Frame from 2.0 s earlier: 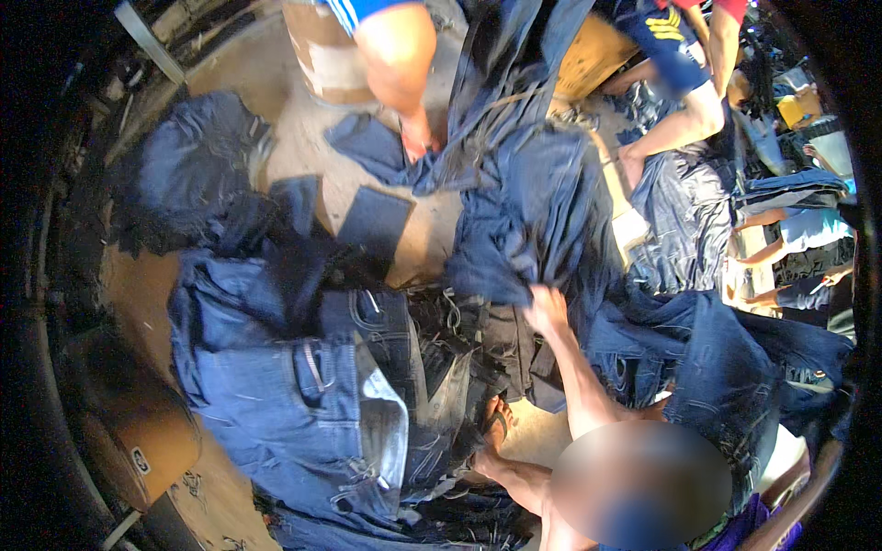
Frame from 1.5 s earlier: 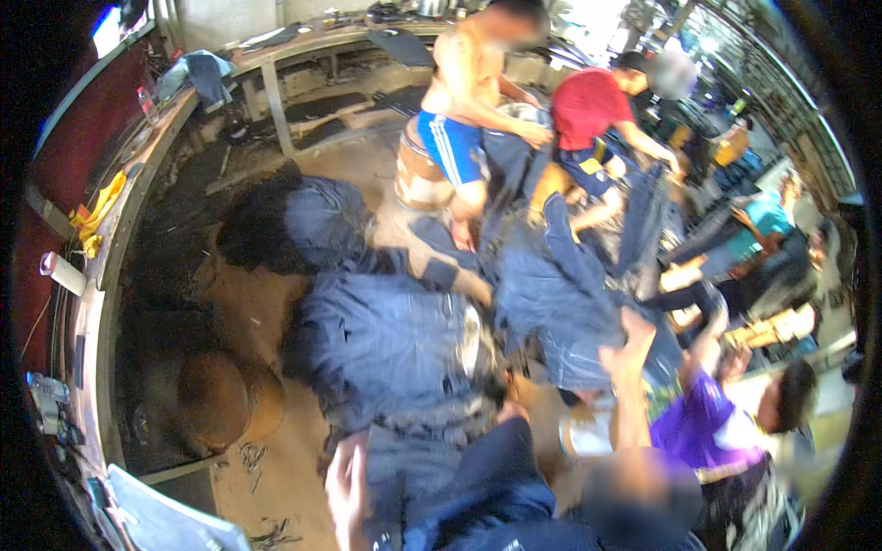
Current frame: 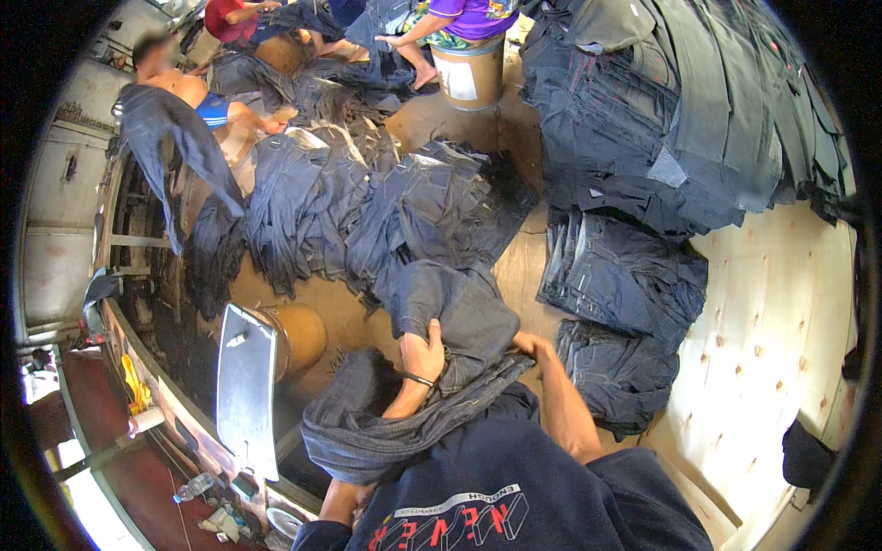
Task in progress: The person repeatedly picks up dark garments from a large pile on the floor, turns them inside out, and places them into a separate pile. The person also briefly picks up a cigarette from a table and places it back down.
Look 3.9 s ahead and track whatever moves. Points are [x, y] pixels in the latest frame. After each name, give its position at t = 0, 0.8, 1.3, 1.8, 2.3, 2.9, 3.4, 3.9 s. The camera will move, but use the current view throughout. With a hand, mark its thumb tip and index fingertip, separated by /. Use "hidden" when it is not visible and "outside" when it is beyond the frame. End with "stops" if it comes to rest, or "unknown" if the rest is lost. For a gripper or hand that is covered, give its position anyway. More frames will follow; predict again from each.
dark blue jeans: [427, 351] [389, 391] [448, 370] [512, 308] [454, 303] [450, 319] [322, 351] [323, 370]
left hand: [433, 319]/[425, 320] [357, 371]/[362, 365] [438, 385]/[436, 369] [509, 355]/[494, 311] [445, 297]/[490, 288] [463, 356]/[439, 324] [306, 354]/[329, 343] [289, 342]/[310, 328]
right hand: [505, 321]/[511, 330] [441, 400]/[457, 365] [510, 376]/[539, 299] [521, 379]/[538, 337] [509, 380]/[527, 319] [464, 337]/[463, 322] [358, 430]/[343, 360] [426, 342]/[439, 304]

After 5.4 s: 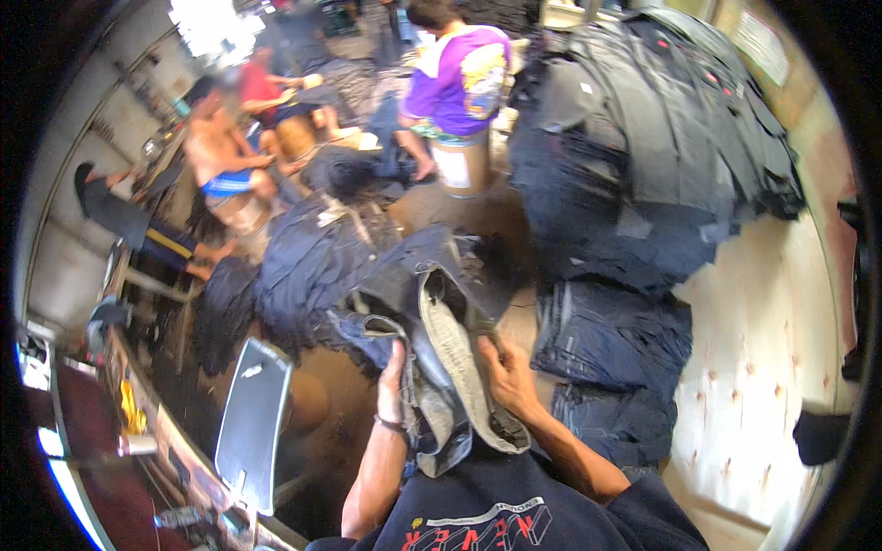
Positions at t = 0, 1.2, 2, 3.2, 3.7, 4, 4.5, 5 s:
dark blue jeans: [407, 351] [452, 331] [348, 379] [345, 403] [392, 378] [394, 381] [386, 376] [349, 372]
dark blue jeans: hidden hidden [415, 404] [697, 338] [649, 329] [601, 335] stops
dark blue jeans: [462, 358] [647, 421] hidden [600, 431] stops
left hand: [387, 342]/[410, 337] [397, 319]/[413, 316] [352, 368]/[351, 350] [309, 379]/[328, 373] [359, 352]/[377, 347] [357, 367]/[374, 362] [358, 366]/[373, 365] [316, 360]/[347, 333]
right hand: [480, 340]/[472, 338] [635, 418]/[637, 416] [413, 404]/[400, 350] [781, 284]/[785, 279] [616, 321]/[622, 316] [542, 396]/[545, 398] [556, 388]/[565, 396] [386, 400]/[371, 317]

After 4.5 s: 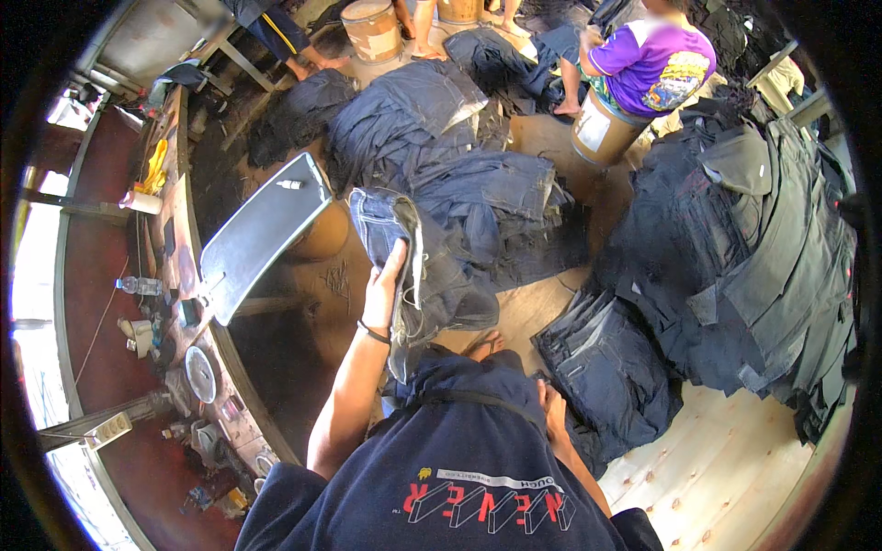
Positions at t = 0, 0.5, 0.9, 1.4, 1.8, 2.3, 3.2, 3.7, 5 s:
dark blue jeans: [418, 273] [387, 249] [381, 256] [354, 255] [415, 286] [644, 405] [635, 368] hidden hidden
small white lighter: [289, 185] [289, 185] [289, 185] [289, 185] [289, 185] [289, 185] [289, 185] [289, 185] [270, 180]
left hand: [397, 244]/[412, 251] [361, 215]/[409, 207] [354, 253]/[359, 224] [336, 236]/[348, 204] [387, 232]/[414, 238] [400, 309]/[392, 311] [409, 354]/[400, 345] [406, 338]/[403, 338] [335, 367]/[348, 372]
right hand: [543, 383]/[544, 395] [403, 298]/[446, 208] [431, 222]/[439, 208] [385, 251]/[392, 256] [425, 278]/[424, 277] [709, 455]/[716, 460] [443, 329]/[445, 319] [567, 334]/[571, 335] [258, 188]/[261, 182]

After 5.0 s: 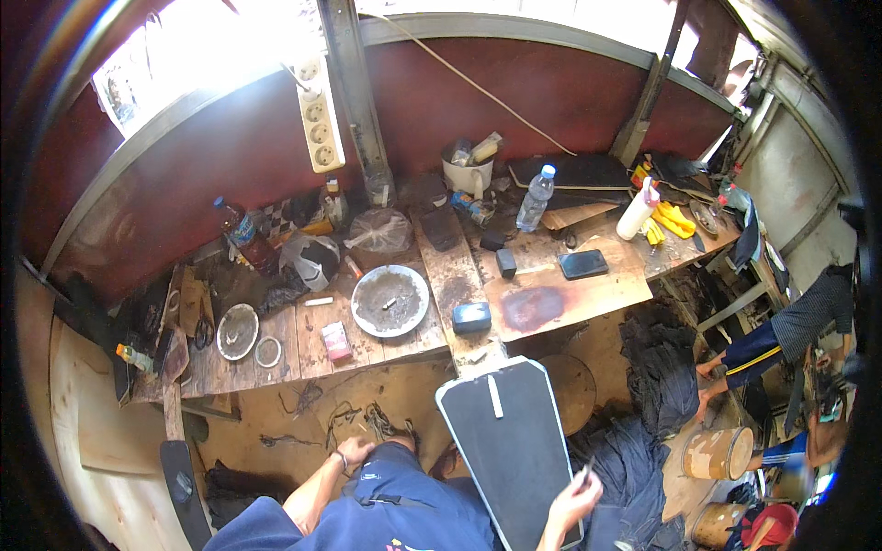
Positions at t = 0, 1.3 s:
small white lighter: [584, 478] [506, 321]
left hand: [374, 446]/[367, 446] [323, 432]/[323, 434]
right hand: [581, 473]/[587, 473] [568, 244]/[579, 253]

